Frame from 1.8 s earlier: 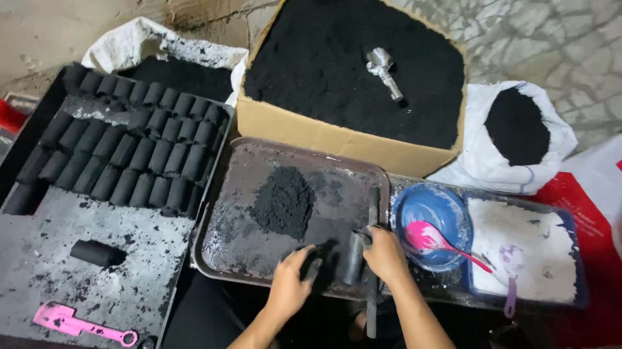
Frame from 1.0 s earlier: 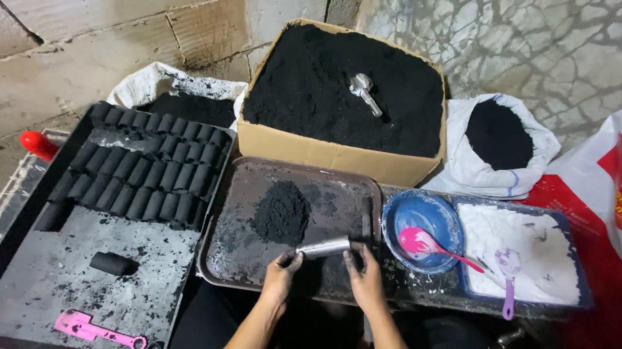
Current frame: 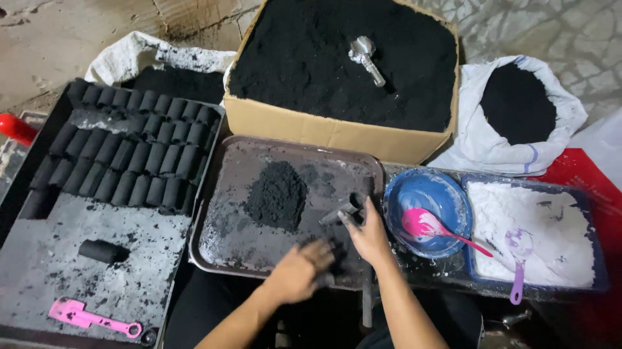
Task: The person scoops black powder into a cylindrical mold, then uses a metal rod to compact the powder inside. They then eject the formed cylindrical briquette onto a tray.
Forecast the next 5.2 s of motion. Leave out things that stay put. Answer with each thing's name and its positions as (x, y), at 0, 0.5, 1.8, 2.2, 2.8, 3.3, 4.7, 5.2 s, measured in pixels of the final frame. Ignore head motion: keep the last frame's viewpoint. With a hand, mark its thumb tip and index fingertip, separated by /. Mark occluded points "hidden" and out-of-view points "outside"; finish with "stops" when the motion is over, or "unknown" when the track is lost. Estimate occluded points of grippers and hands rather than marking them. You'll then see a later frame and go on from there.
metal cylindrical mold tube: (341, 210) (355, 206) (332, 219) stops
left hand: (325, 279)/(335, 254) (345, 294)/(352, 264) (273, 215)/(284, 183) (259, 211)/(275, 181) (253, 210)/(269, 190) (268, 209)/(283, 190) (252, 219)/(271, 197) (249, 204)/(270, 186)
right hand: (341, 216)/(369, 197) (357, 211)/(380, 197) (323, 225)/(338, 210) (323, 224)/(337, 211) (323, 227)/(335, 209) stops

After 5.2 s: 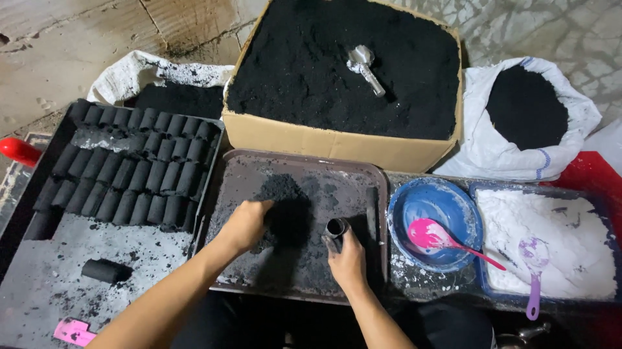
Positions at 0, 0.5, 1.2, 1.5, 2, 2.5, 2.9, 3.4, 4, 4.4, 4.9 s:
left hand: (250, 221)/(272, 202) (261, 220)/(290, 201) (319, 223)/(329, 229) (318, 224)/(332, 229) (320, 224)/(339, 224) (282, 233)/(290, 194) (270, 230)/(283, 228) (313, 215)/(324, 213) (328, 219)/(333, 220) (325, 218)/(329, 219) (302, 216)/(316, 197)

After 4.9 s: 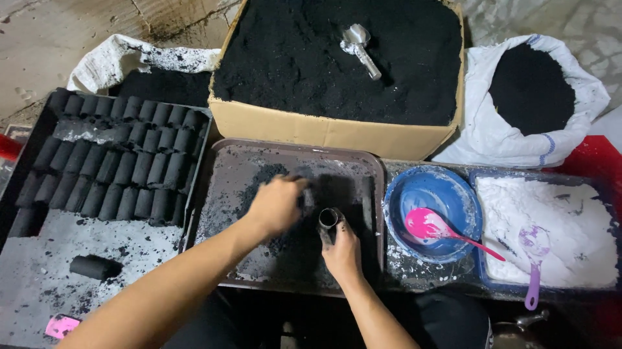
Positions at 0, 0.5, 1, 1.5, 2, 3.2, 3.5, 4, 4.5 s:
left hand: (292, 210)/(306, 189) (266, 220)/(276, 205) (284, 223)/(300, 214) (318, 219)/(324, 219) (305, 218)/(316, 207) (294, 218)/(311, 209) (316, 213)/(325, 214) (308, 217)/(335, 214) (288, 218)/(234, 203)

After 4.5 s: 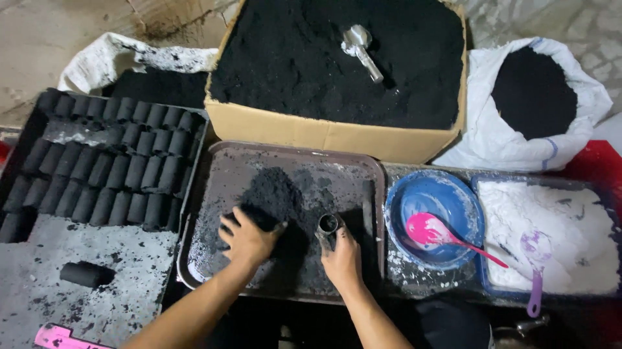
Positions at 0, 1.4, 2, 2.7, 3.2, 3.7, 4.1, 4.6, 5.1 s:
left hand: (288, 224)/(232, 208) (310, 219)/(323, 214) (317, 224)/(321, 224) (278, 244)/(296, 224) (275, 239)/(289, 228) (310, 229)/(328, 222) (319, 227)/(339, 223) (315, 261)/(327, 219) (319, 257)/(327, 218)
right hand: (324, 241)/(330, 218) (324, 237)/(330, 231) (325, 238)/(329, 233) (321, 238)/(329, 223) (321, 238)/(328, 225) (323, 238)/(328, 228) (326, 238)/(328, 230) (329, 247)/(332, 216) (327, 246)/(331, 217)

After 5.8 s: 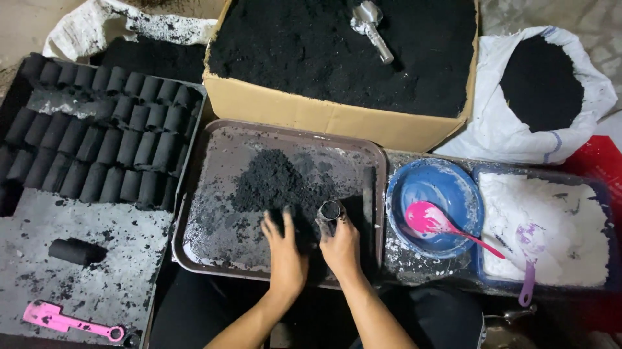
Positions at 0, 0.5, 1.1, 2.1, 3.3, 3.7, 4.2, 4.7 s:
left hand: (296, 255)/(283, 208) (277, 231)/(292, 218) (318, 218)/(338, 213) (323, 205)/(320, 199) (296, 227)/(312, 214) (300, 207)/(315, 200) (320, 214)/(330, 211) (318, 218)/(342, 201)
right hand: (323, 225)/(331, 202) (320, 222)/(329, 210) stops

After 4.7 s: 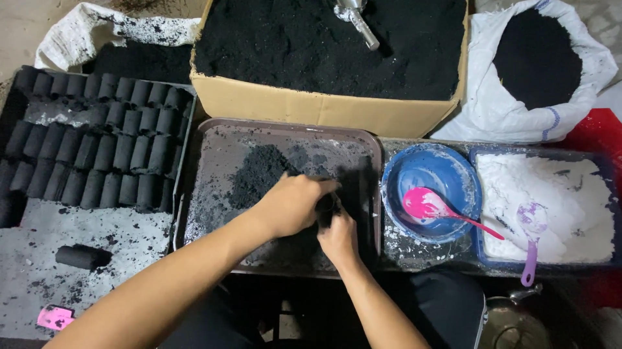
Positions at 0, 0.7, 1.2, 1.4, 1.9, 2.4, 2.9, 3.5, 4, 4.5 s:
left hand: (309, 208)/(332, 190) (296, 217)/(310, 201) (279, 220)/(298, 211) (273, 211)/(289, 198) (306, 206)/(326, 199) (316, 212)/(339, 200) (335, 199)/(331, 187) (327, 195)/(325, 184) (326, 202)/(323, 189) (323, 205)/(318, 188)

